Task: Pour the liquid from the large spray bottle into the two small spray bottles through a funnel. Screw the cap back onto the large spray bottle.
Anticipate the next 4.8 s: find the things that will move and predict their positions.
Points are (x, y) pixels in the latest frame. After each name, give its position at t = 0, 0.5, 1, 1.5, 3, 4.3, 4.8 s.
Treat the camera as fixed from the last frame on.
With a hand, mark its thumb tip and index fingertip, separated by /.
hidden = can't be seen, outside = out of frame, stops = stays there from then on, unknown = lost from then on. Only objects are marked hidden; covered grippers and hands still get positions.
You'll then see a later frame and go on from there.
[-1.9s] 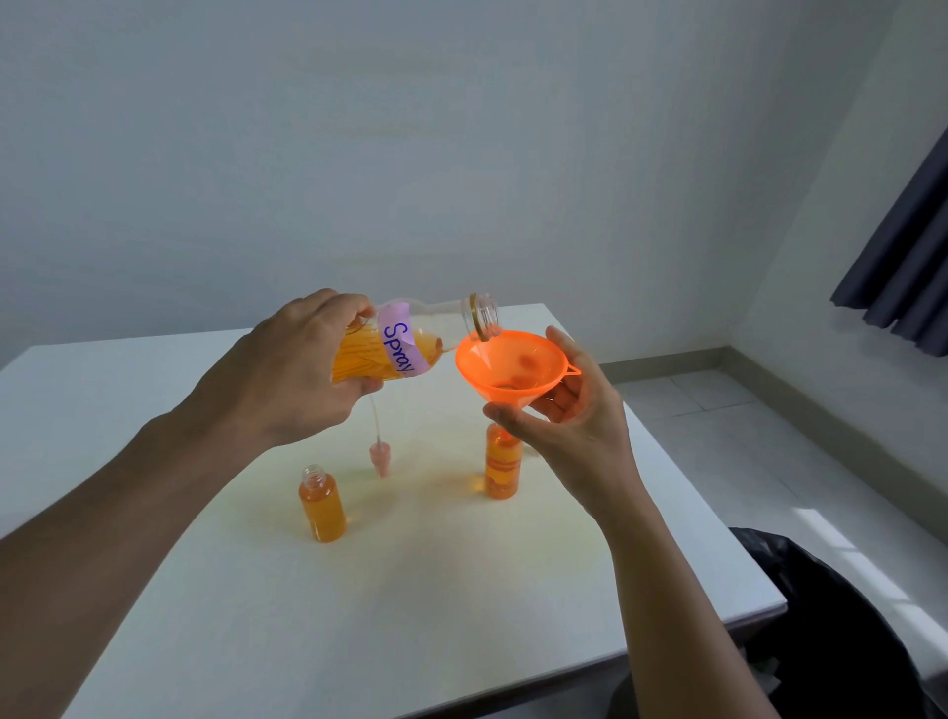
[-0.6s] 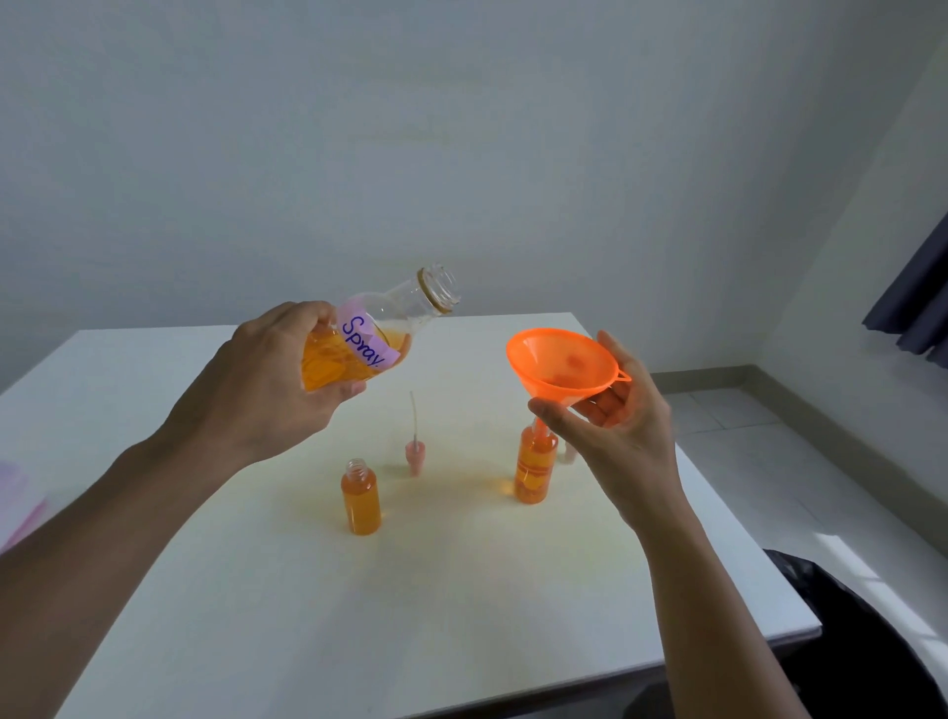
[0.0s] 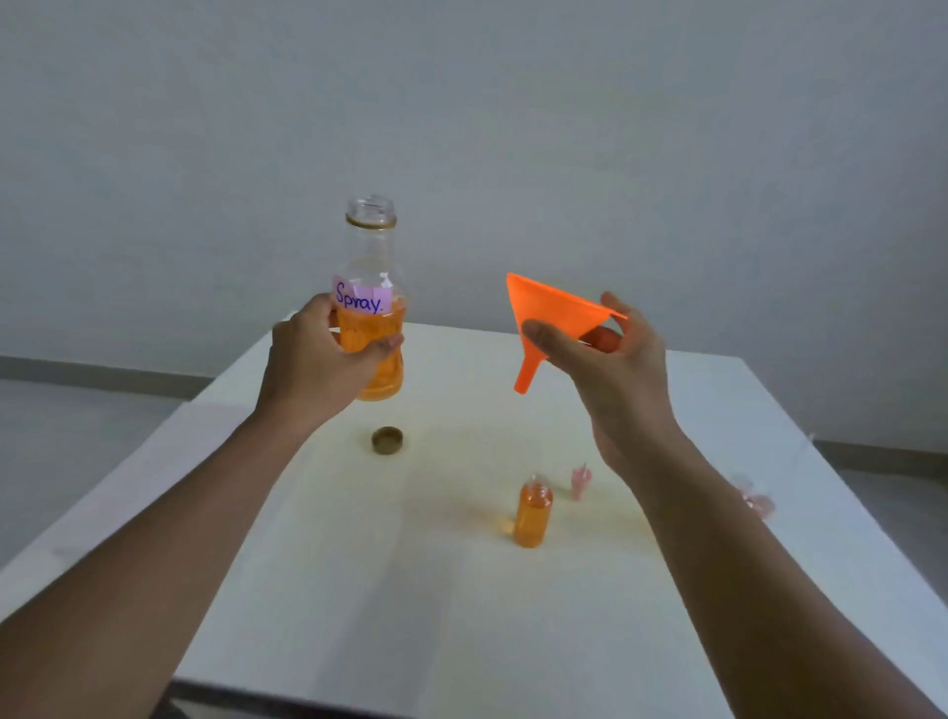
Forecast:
large bottle labeled Spray: (369, 308) (329, 340) (335, 365) stops
orange funnel: (551, 320) (409, 357) (401, 371) stops
gold screw cap: (387, 440) (387, 440) (387, 440) (387, 440) (323, 294) (329, 299) (319, 296)
left hand: (402, 332)/(364, 313) (351, 358)/(314, 337) (352, 375)/(312, 351) (343, 393)/(299, 366) (352, 404)/(321, 381) (357, 406)/(317, 379) (358, 409)/(322, 385)
right hand: (526, 332)/(600, 295) (388, 357)/(432, 346) (378, 378)/(434, 355) (386, 412)/(411, 398) (347, 298)/(311, 295) (294, 300)/(346, 296) (292, 271)/(360, 305)

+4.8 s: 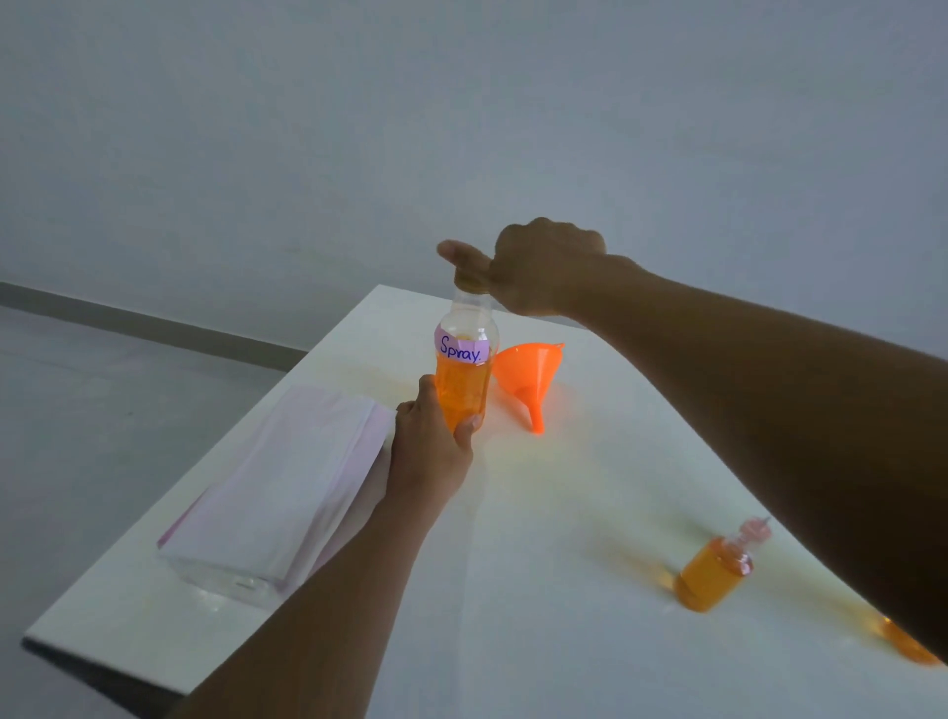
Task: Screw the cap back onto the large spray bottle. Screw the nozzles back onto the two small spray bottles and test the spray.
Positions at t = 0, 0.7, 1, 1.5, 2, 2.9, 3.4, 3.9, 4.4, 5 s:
short small spray bottle: (713, 574) (713, 574) (713, 574) (707, 564) (708, 567) (724, 573) (731, 597) (727, 584) (729, 584) (733, 593)
pink spray nozzle: (755, 531) (755, 531) (781, 502) (826, 450) (886, 476) (763, 530) (775, 540) (747, 517) (778, 536) (808, 563)
clear nozzle cover: hidden hidden hidden (825, 442) (921, 462) (784, 515) (795, 520) (763, 497) (801, 524) (831, 558)
left hand: (477, 412)/(433, 377) (666, 592)/(655, 515) (751, 612)/(695, 516) (737, 594)/(706, 545) (738, 598)/(713, 554) (750, 595)/(734, 549) (762, 610)/(741, 563) (755, 596)/(738, 548) (760, 604)/(742, 558) (765, 623)/(756, 579)
right hand: (448, 245)/(519, 294) (789, 493)/(732, 471) (778, 560)/(734, 526) (825, 460)/(817, 457) (893, 487)/(874, 454) (774, 533)/(748, 508) (767, 565)/(763, 495) (806, 556)/(796, 488) (797, 576)/(780, 484) (791, 576)/(785, 563)

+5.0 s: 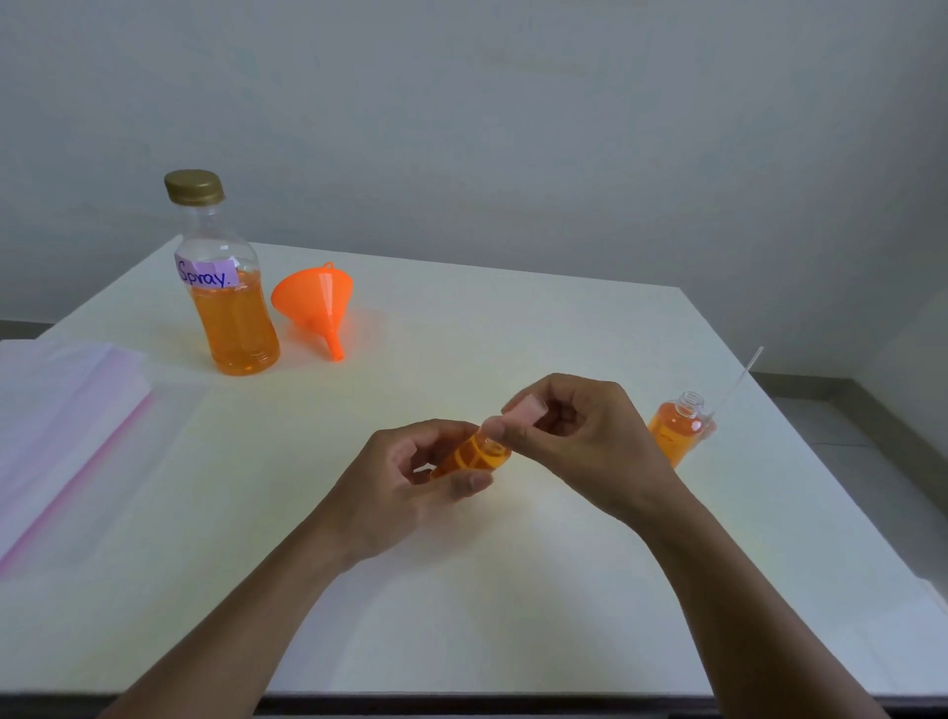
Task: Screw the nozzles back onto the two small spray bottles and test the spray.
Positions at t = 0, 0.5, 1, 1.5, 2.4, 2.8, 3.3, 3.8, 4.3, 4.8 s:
short small spray bottle: (470, 458) (474, 455) (465, 443) (461, 434) stops
taller patterned small spray bottle: (675, 430) (675, 430) (675, 430) (675, 430) (685, 440) (661, 452) (586, 468) (599, 473) (630, 469) (642, 457)
pink spray nozzle: (520, 417) (520, 418) (497, 403) (467, 392) stops
pale pink spray nozzle: (708, 427) (708, 427) (708, 427) (708, 427) (729, 419) (844, 386) (856, 372) (809, 395) (691, 415) (695, 405)
clear nozzle cover: hidden hidden hidden hidden hidden (853, 391) (880, 366) (820, 385) (695, 403) (704, 393)
clear nozzle cover: (532, 406) (532, 408) (509, 385) (469, 376) stops
left hand: (486, 476)/(490, 442) (488, 474)/(493, 441) (490, 448)/(474, 420) (497, 473)/(429, 411) (702, 458)/(674, 417) (681, 472)/(649, 421) (616, 495)/(576, 424) (624, 499)/(591, 427) (651, 484)/(630, 431) (649, 459)/(643, 445)
right hand: (488, 427)/(506, 421) (498, 426)/(494, 411) (486, 414)/(514, 345) (638, 493)/(625, 472) (706, 416)/(713, 416) (811, 393)/(794, 373) (800, 372)/(799, 373) (766, 394)/(739, 411) (670, 439)/(667, 392) (679, 429)/(676, 394)

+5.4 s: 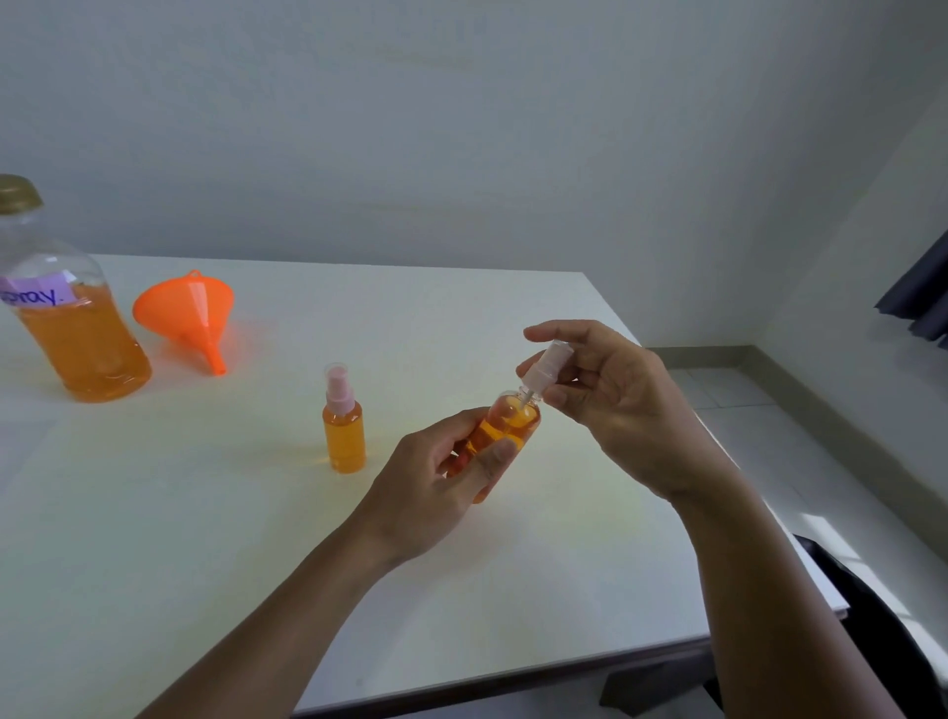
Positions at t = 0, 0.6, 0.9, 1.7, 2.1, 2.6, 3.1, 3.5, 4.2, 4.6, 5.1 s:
taller patterned small spray bottle: (495, 437) (494, 454) (499, 447) (489, 447) (498, 445) (491, 433) (480, 433) (481, 436) (498, 458) (503, 480) (472, 444)
pale pink spray nozzle: (545, 371) (551, 404) (556, 392) (542, 397) (546, 389) (529, 377) (525, 386) (527, 387) (498, 372) (500, 388) (474, 397)
clear nozzle cover: (557, 354) (566, 392) (569, 379) (558, 384) (561, 375) (540, 364) (540, 371) (541, 372) (589, 365) (601, 428) (608, 434)
left hand: (507, 438)/(515, 422) (515, 459)/(513, 422) (515, 454)/(514, 415) (511, 452)/(512, 420) (514, 447)/(521, 417) (521, 449)/(509, 406) (517, 447)/(502, 399) (517, 450)/(505, 401) (521, 459)/(491, 375) (536, 480)/(486, 354) (496, 417)/(481, 354)
right hand: (549, 391)/(530, 342) (541, 407)/(545, 402) (540, 396)/(544, 366) (531, 400)/(533, 366) (537, 400)/(532, 359) (520, 389)/(522, 365) (517, 378)/(521, 374) (528, 374)/(526, 372) (581, 367)/(579, 370) (581, 428)/(592, 435) (586, 432)/(598, 435)

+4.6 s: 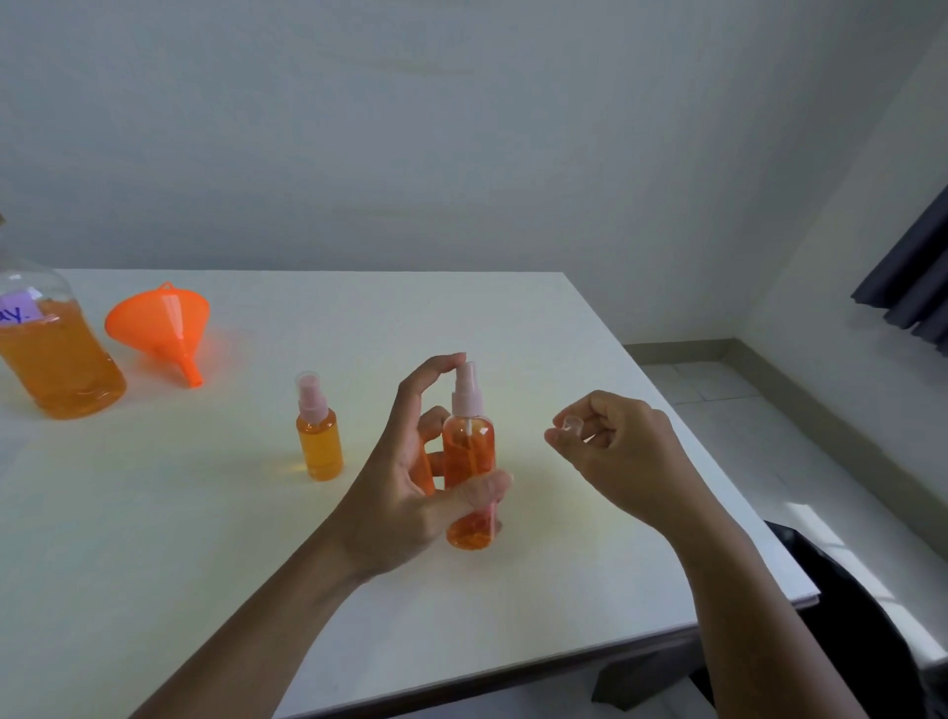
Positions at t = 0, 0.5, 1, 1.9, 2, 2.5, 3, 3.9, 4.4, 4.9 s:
taller patterned small spray bottle: (470, 482) (438, 446) (459, 432) (447, 445) (445, 467) (423, 479) (212, 479) (12, 434) stops
pale pink spray nozzle: (467, 391) (442, 401) (473, 391) (471, 406) (482, 425) (459, 440) (175, 375) outside stops
clear nozzle cover: (572, 427) (578, 433) (593, 417) (564, 387) (544, 384) (472, 424) (166, 352) outside stops
left hand: (505, 481)/(454, 358) (467, 420)/(451, 358) (475, 404)/(475, 371) (502, 439)/(459, 403) (507, 471)/(466, 434) (485, 488)/(459, 445) (221, 436)/(228, 379) (43, 416)/outside (121, 449)/(119, 405) (319, 420)/(347, 407)
right hand: (554, 427)/(566, 434) (559, 431)/(570, 434) (581, 416)/(578, 415) (539, 390)/(537, 380) (523, 393)/(518, 372) (472, 436)/(464, 420) (461, 431)/(447, 402) (334, 475)/(339, 447) (296, 460)/(314, 418) (337, 468)/(339, 418)

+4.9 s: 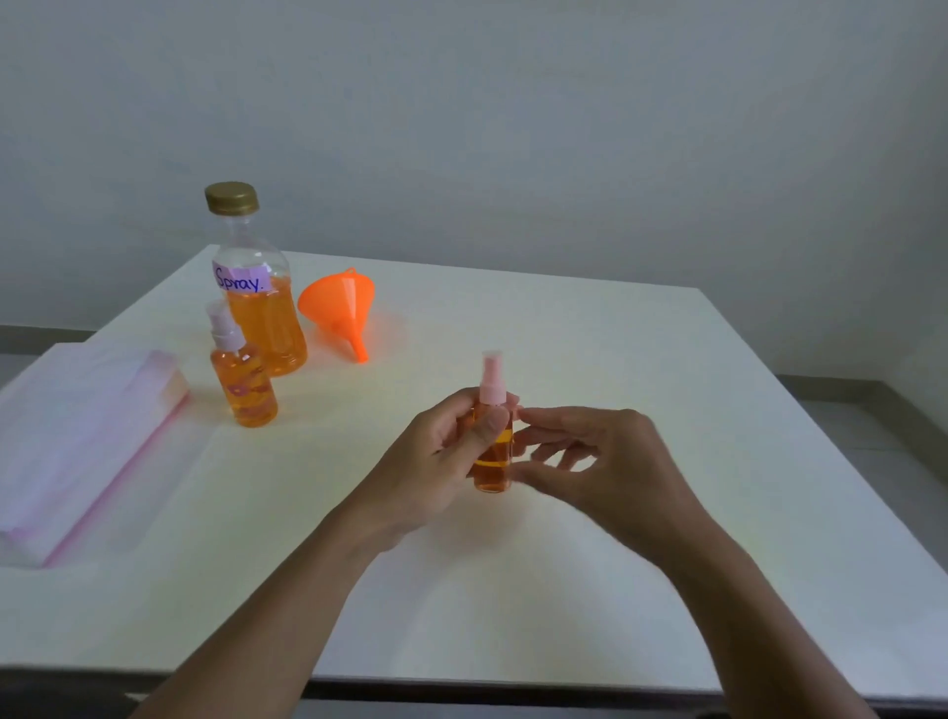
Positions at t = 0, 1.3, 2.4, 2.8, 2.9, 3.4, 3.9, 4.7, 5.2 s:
short small spray bottle: (492, 448) (526, 504) (518, 441) (557, 407) (562, 407) (533, 392) (500, 454) (430, 443) (249, 435)
pink spray nozzle: (492, 383) (571, 447) (544, 405) (583, 370) (592, 372) (562, 353) (554, 414) (472, 411) (227, 375)
clear nozzle cover: (492, 363) (662, 401) (705, 398) (741, 385) (735, 381) (733, 383) (591, 390) (486, 396) (219, 355)
left hand: (509, 410)/(523, 400) (559, 477)/(579, 467) (556, 415)/(567, 381) (585, 387)/(592, 348) (589, 387)/(595, 350) (564, 365)/(567, 335) (548, 443)/(539, 438) (477, 426)/(466, 422) (246, 393)/(234, 385)
right hand: (519, 458)/(520, 410) (647, 412)/(621, 412) (688, 400)/(681, 386) (717, 381)/(715, 370) (714, 377)/(713, 364) (703, 378)/(707, 366) (581, 392)/(587, 370) (502, 398)/(488, 377) (464, 466)/(438, 454)

